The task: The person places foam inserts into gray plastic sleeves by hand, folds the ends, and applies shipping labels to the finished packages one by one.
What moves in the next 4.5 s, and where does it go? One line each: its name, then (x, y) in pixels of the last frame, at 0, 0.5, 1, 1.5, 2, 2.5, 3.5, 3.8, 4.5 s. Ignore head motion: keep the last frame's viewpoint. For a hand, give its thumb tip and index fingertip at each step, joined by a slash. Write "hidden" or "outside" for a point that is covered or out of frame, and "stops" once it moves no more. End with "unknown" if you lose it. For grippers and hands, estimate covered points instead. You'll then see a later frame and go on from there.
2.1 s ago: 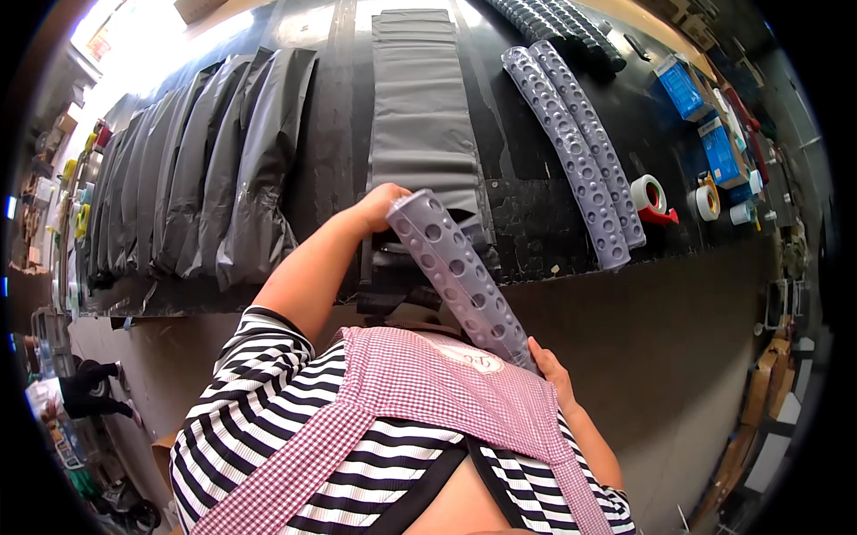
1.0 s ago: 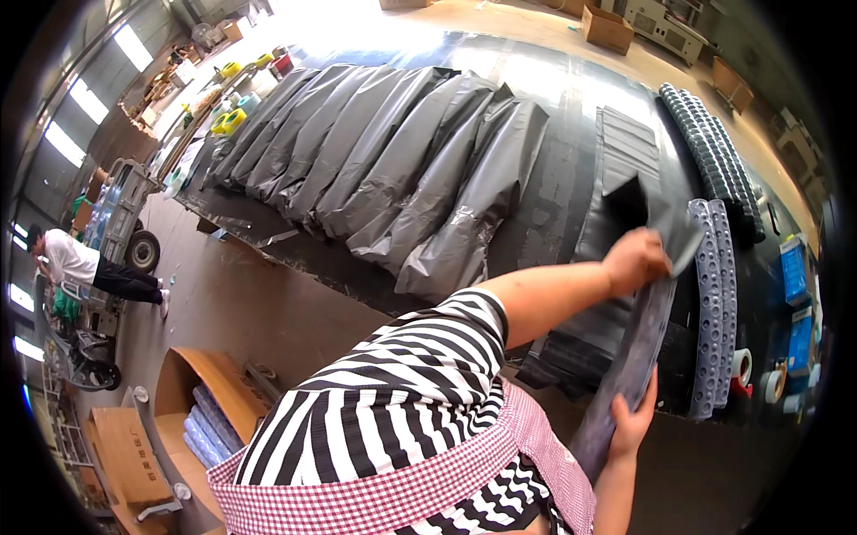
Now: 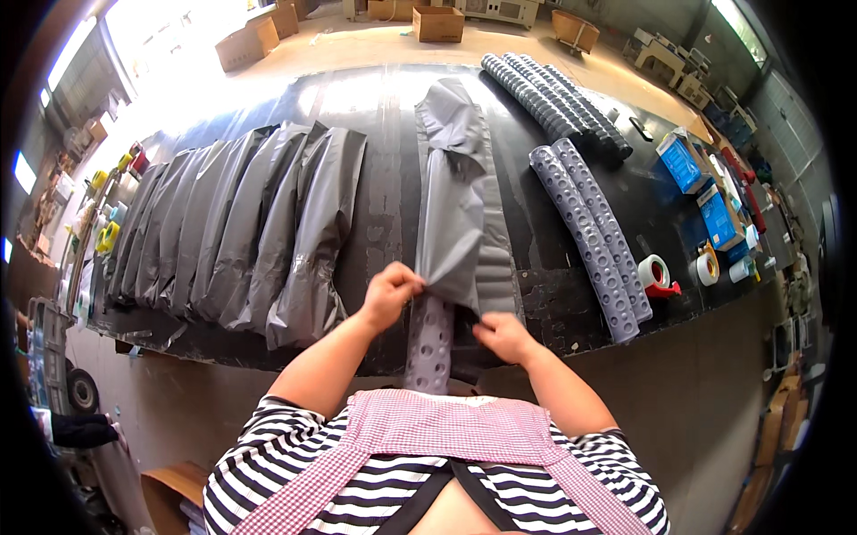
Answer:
gray plastic sleeve: (451, 201) (472, 207) (463, 253) (458, 273) (460, 284) (458, 268) (453, 250) (456, 238) (460, 240)
left hand: (417, 287)/(420, 287) (472, 285)/(468, 287) (422, 366)/(409, 332) (475, 389)/(480, 375) (400, 393)/(398, 399) (363, 333)/(356, 331) (406, 318)/(405, 314) (408, 320)/(416, 316) (432, 289)/(418, 294)
right hand: (474, 331)/(481, 336) (493, 303)/(483, 313) (485, 378)/(480, 385) (478, 390)/(477, 388) (484, 390)/(484, 391) (502, 358)/(508, 347) (484, 318)/(483, 313) (485, 318)/(480, 311) (488, 293)/(496, 308)

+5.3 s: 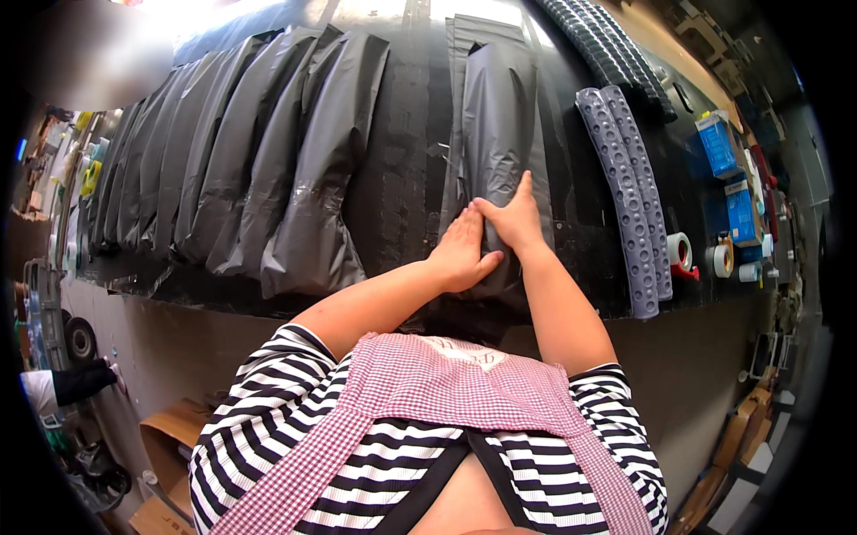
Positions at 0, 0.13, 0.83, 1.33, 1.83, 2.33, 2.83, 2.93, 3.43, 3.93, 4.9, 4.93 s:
purple dimpled roll: (624, 198) (624, 198) (626, 191) (585, 197) (580, 203) (573, 199) (524, 319) (527, 333) (520, 319) (516, 225) hidden hidden
gray plastic sleeve: (499, 160) (495, 158) (402, 158) (409, 152) (405, 162) stops
gray plastic sleeve: hidden hidden (513, 169) (513, 169) (513, 169) (516, 172) (506, 157) (511, 152) (522, 151) (551, 59) (500, 193) (501, 190)
left hand: (500, 256)/(482, 204) (490, 262)/(473, 202) (407, 245)/(411, 197) (418, 239)/(427, 209) (471, 278)/(487, 260) (477, 270)/(494, 256) (502, 251)/(505, 245) (508, 242)/(507, 237) (532, 232)/(540, 227) (541, 87)/(550, 81) (476, 347)/(474, 345) (479, 344)/(476, 343)
right hand: (487, 202)/(535, 177) (482, 199)/(522, 171) (642, 266)/(670, 263) (602, 311)/(637, 286) (610, 313)/(629, 280) (588, 227)/(614, 189) (553, 426)/(569, 375) (545, 433)/(563, 387) (528, 424)/(547, 373) (522, 280)/(576, 231) (508, 361)/(504, 357) (508, 362)/(502, 358)

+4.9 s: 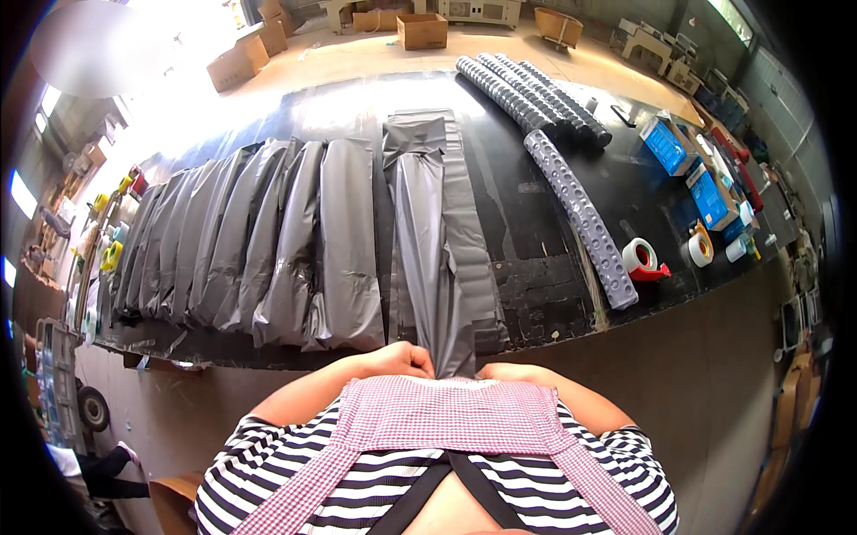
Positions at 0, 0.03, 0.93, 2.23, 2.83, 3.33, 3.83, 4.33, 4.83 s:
gray plastic sleeve: (426, 247) (426, 245) (431, 228) (436, 280) (432, 267) (434, 265) (427, 259) (429, 267) (428, 244)
left hand: (430, 378)/(430, 378) (433, 376)/(432, 376) (402, 304)/(385, 269) (471, 384)/(476, 370) (404, 413)/(404, 418) (375, 361)/(373, 349) (400, 337)/(408, 329) (402, 357)/(406, 349) (411, 300)/(419, 311)
right hand: (473, 393)/(472, 392) (472, 393)/(470, 394) (442, 348)/(443, 355) (486, 382)/(486, 383) (503, 375)/(493, 377) (502, 335)/(509, 326) (482, 327)/(479, 323) (488, 335)/(484, 334) (483, 293)/(482, 297)

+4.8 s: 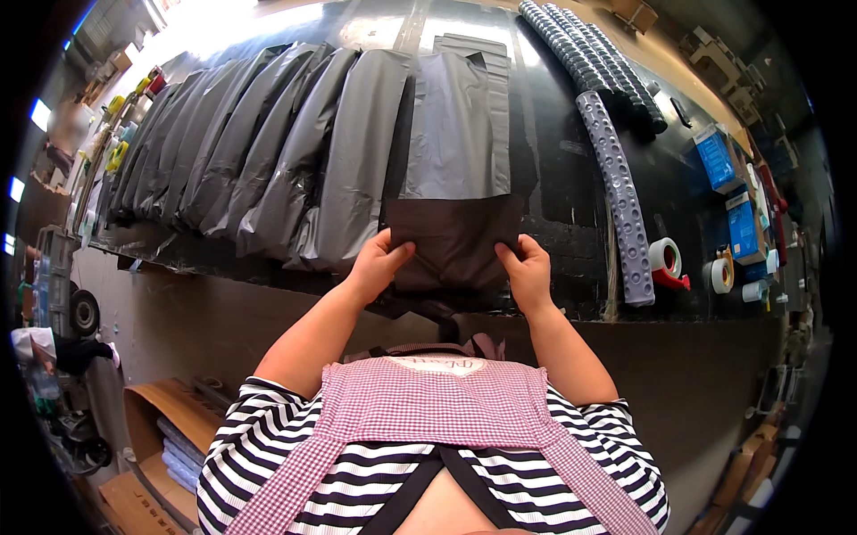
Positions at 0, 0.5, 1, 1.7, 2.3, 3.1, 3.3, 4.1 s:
purple dimpled roll: (620, 193) (620, 193) (620, 193) (620, 193) (620, 193) (617, 197) (618, 200) (626, 218)
gray plastic sleeve: (450, 174) (450, 174) (444, 155) (401, 142) (400, 144) stops
gray plastic sleeve: hidden hidden hidden (465, 154) (546, 187) (546, 197) stops
stack of flat gray plastic sleeves: (499, 160) (499, 160) (499, 160) (465, 158) (546, 191) (559, 211) stops
left hand: (417, 233)/(422, 247) (417, 224)/(408, 222) (467, 238)/(435, 183) (391, 216)/(388, 168) (397, 214)/(386, 164) (380, 212)/(372, 164) (385, 211)/(386, 165) (530, 300)/(536, 289)
right hand: (498, 244)/(497, 248) (500, 224)/(506, 219) (440, 174)/(472, 154) (480, 174)/(478, 182) (573, 217)/(590, 212) (609, 289)/(636, 288) (608, 292)/(637, 288) (613, 307)/(641, 294)

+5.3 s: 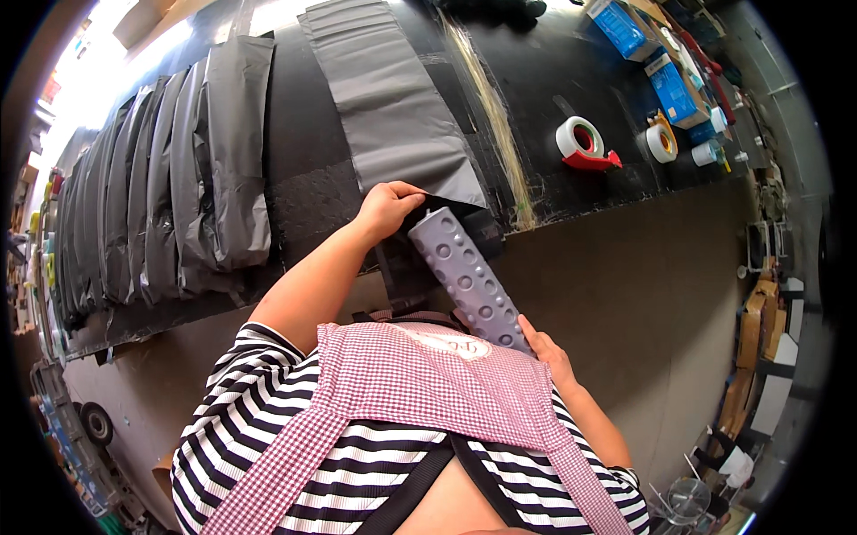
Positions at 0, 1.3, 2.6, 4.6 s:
purple dimpled roll: (471, 284) (362, 177) hidden hidden
gray plastic sleeve: (395, 114) (359, 30) (331, 123) (334, 133)
left hand: (421, 200)/(423, 200) (308, 76)/(322, 72) (338, 262)/(297, 230) (320, 248)/(330, 238)
right hand: (527, 357)/(523, 318) (387, 99)/(393, 81) (396, 247)/(398, 251) (386, 211)/(379, 218)

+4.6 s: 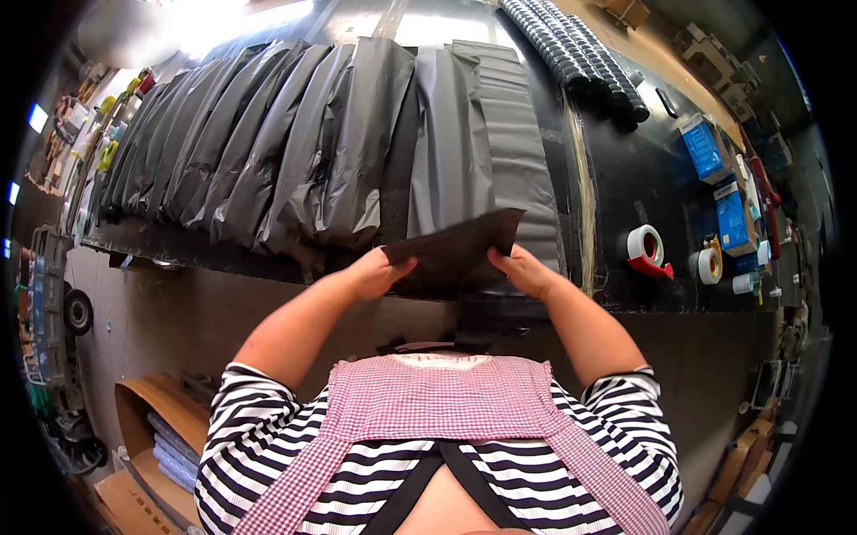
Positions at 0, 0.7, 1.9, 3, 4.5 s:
gray plastic sleeve: (366, 140) (366, 140) (366, 140) (366, 140) (395, 138)
gray plastic sleeve: (449, 167) (450, 181) (436, 128) stops
stack of flat gray plastic sleeves: (520, 174) (520, 174) (526, 181) (512, 70) (448, 30)
left hand: (417, 263)/(425, 259) (420, 248)/(414, 219) (480, 243)/(477, 209) (471, 252)/(472, 209) (394, 237)/(396, 175)
right hand: (484, 255)/(473, 258) (480, 253)/(494, 257) (528, 269)/(562, 251) (496, 128)/(490, 114) (390, 162)/(415, 121)

